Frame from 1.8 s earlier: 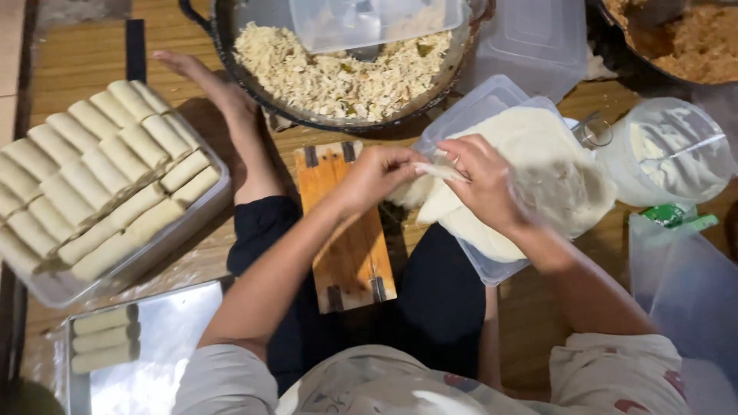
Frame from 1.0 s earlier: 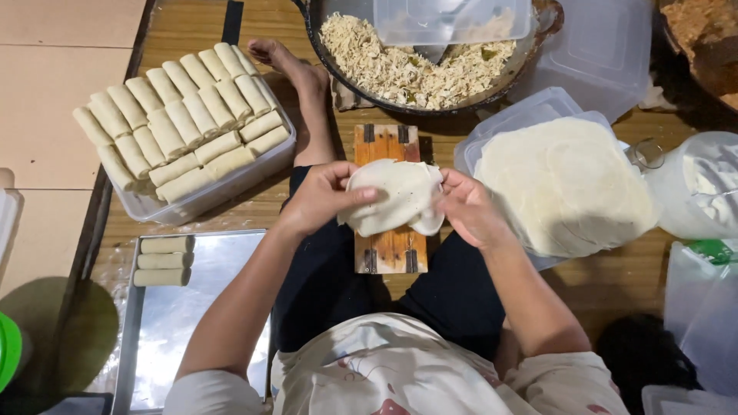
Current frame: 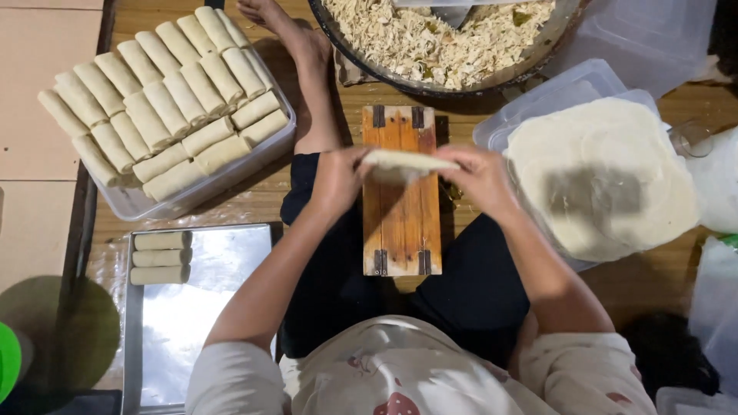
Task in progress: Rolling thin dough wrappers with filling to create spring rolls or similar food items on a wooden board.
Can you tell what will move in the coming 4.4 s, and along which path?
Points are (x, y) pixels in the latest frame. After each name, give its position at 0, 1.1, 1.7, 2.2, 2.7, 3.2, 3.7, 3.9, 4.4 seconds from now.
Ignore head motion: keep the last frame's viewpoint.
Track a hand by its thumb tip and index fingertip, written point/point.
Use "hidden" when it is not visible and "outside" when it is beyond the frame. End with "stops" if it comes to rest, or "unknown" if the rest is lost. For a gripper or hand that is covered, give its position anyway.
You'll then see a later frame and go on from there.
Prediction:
thin dough wrapper for a spring roll: (406, 165) (386, 164) (377, 163) stops
pinch of shredded filling: hidden hidden hidden hidden (412, 20) (408, 36) (384, 185) (384, 194) (388, 194)
left hand: (373, 163)/(380, 152) (372, 197)/(377, 183) (389, 220)/(367, 183) (375, 205)/(356, 183) (375, 205)/(356, 185) (372, 209)/(353, 187) (367, 203)/(361, 194) (377, 207)/(373, 197) (382, 206)/(377, 197)
right hand: (442, 172)/(435, 155) (414, 190)/(412, 187) (441, 83)/(435, 85) (416, 34)/(406, 32) (405, 27)/(400, 19) (406, 30)/(404, 21) (388, 191)/(377, 177) (397, 198)/(384, 183) (402, 198)/(397, 186)

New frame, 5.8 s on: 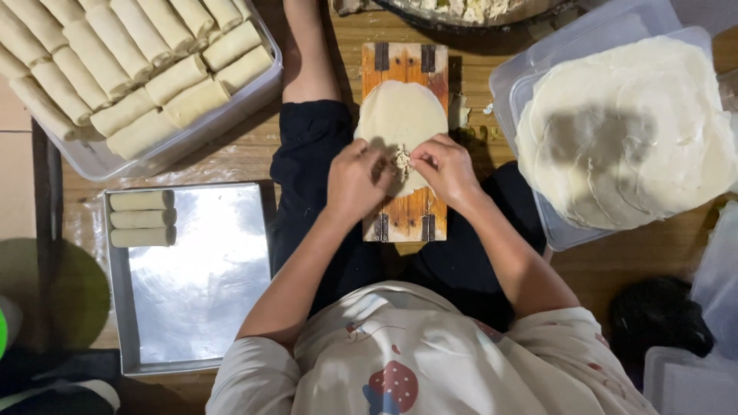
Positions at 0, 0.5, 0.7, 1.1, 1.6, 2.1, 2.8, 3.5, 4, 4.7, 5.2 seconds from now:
pinch of shredded filling: (401, 159) (396, 142) (396, 140) (396, 148) (398, 159) (402, 162) (398, 164) (391, 162) (404, 159) hidden hidden
left hand: (389, 169)/(384, 166) (382, 153)/(383, 160) (394, 160)/(394, 160) (388, 166)/(382, 162) (378, 166)/(379, 156) (392, 186)/(392, 144) (391, 185)/(389, 144) (394, 191)/(396, 199) (399, 186)/(390, 175) (393, 157)/(385, 155) (417, 189)/(420, 155)
right hand: (414, 165)/(413, 159) (404, 165)/(402, 158) (402, 164)/(397, 155) (411, 167)/(409, 163) (415, 161)/(414, 153) (407, 180)/(410, 142) (415, 167)/(411, 159) (407, 169)/(401, 166) (416, 181)/(415, 174) (420, 158)/(421, 147) (421, 161)/(427, 143)

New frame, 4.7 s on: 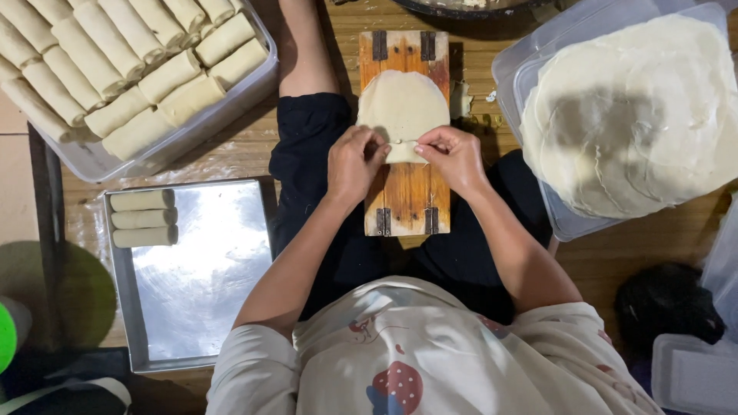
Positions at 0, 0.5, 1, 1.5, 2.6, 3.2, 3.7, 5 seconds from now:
thin dough wrapper for a spring roll: (402, 119) (406, 118) (402, 123) (384, 123) (376, 126) (365, 121) (371, 121) (373, 107)
left hand: (390, 151)/(382, 150) (416, 183)/(417, 148) (421, 180)/(420, 151) (409, 177)/(417, 149) (411, 170)/(400, 138) (358, 152)/(351, 154) (381, 150)/(382, 140) (402, 157)/(391, 137)
right hand: (417, 151)/(418, 141) (418, 154)/(424, 136) (439, 162)/(448, 136) (416, 205)/(437, 173) (441, 174)/(451, 148) (368, 152)/(371, 152) (365, 113)/(376, 91) (398, 65)/(399, 65)

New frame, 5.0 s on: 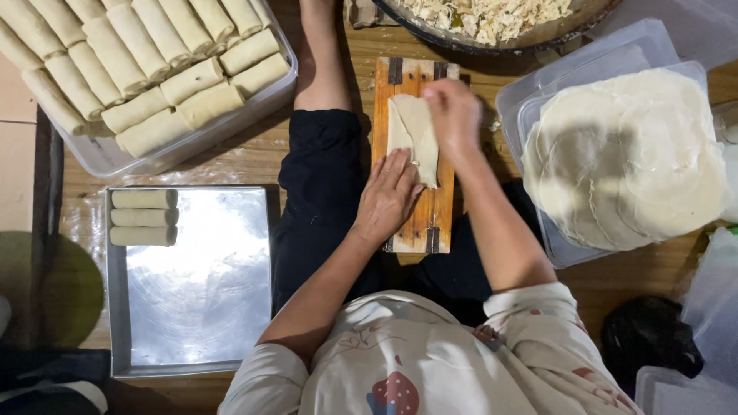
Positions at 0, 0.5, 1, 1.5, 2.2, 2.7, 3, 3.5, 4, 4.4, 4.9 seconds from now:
thin dough wrapper for a spring roll: (413, 139) (432, 137) (439, 137) (441, 137) (438, 135) (435, 130) (438, 123) (441, 104) (437, 93) (432, 143) (425, 158)
left hand: (424, 185)/(415, 165) (422, 186)/(410, 162) (419, 183)/(416, 169) (429, 185)/(428, 175) (422, 155)/(424, 143) (418, 149)/(411, 141) (420, 137)/(422, 121) (419, 97)/(417, 86) (417, 114)/(421, 84) (416, 139)/(406, 120) (411, 165)/(420, 131)
right hand: (425, 97)/(426, 97) (441, 187)/(446, 167) (448, 176)/(452, 163) (439, 190)/(444, 171) (449, 156)/(447, 148) (450, 153)/(450, 146) (451, 135)/(442, 127) (453, 104)/(444, 101) (437, 117)/(436, 94) (431, 150)/(446, 137) (422, 171)/(422, 145)

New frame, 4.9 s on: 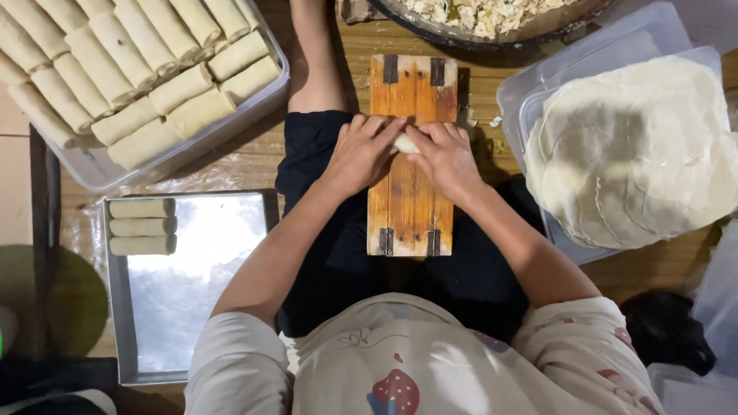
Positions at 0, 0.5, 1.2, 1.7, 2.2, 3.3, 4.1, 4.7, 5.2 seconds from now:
thin dough wrapper for a spring roll: (406, 142) (347, 192) (142, 280) (152, 255) (159, 249) stops
left hand: (396, 150)/(403, 115) (345, 203)/(334, 187) (121, 273)/(128, 279) (139, 254)/(129, 266) (345, 207)/(337, 187) (410, 207)/(412, 190) (406, 208)/(407, 195) stops
right hand: (409, 157)/(408, 130) (354, 211)/(346, 185) (338, 251)/(329, 223) (379, 249)/(371, 227) (691, 182)/(688, 178) outside outside (731, 157)/outside (731, 157)/outside

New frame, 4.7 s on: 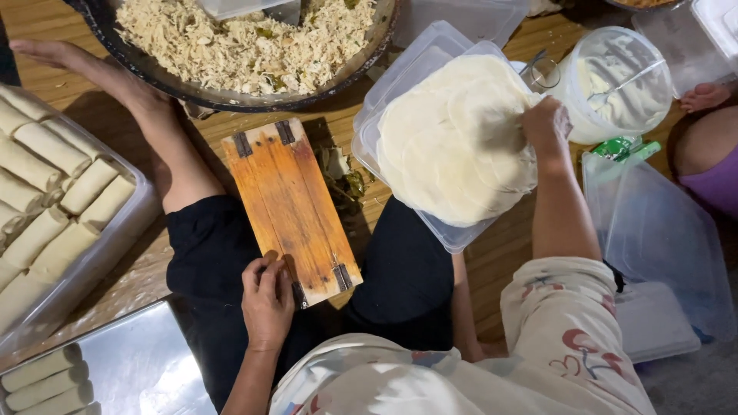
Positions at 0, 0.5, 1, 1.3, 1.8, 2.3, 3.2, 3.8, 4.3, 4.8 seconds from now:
thin round dough wrapper: (489, 129) (492, 127) (490, 128) (495, 122) (491, 128) (490, 126) (468, 179) (405, 245) (313, 284) (302, 268)
left hand: (285, 274)/(279, 263) (286, 274)/(280, 265) (285, 277)/(279, 267) (286, 276)/(280, 266) (286, 276)/(280, 268) (286, 277)/(280, 269) (444, 167)/(460, 140) (386, 245)/(381, 250) (274, 295)/(279, 279) (263, 265)/(264, 265)
right hand: (531, 117)/(538, 115) (533, 117)/(539, 116) (527, 116)/(540, 116) (550, 107)/(547, 107) (536, 119)/(538, 121) (524, 110)/(538, 101) (466, 171)/(460, 158) (438, 231)/(434, 226) (340, 283)/(331, 269) (332, 242)/(319, 232)

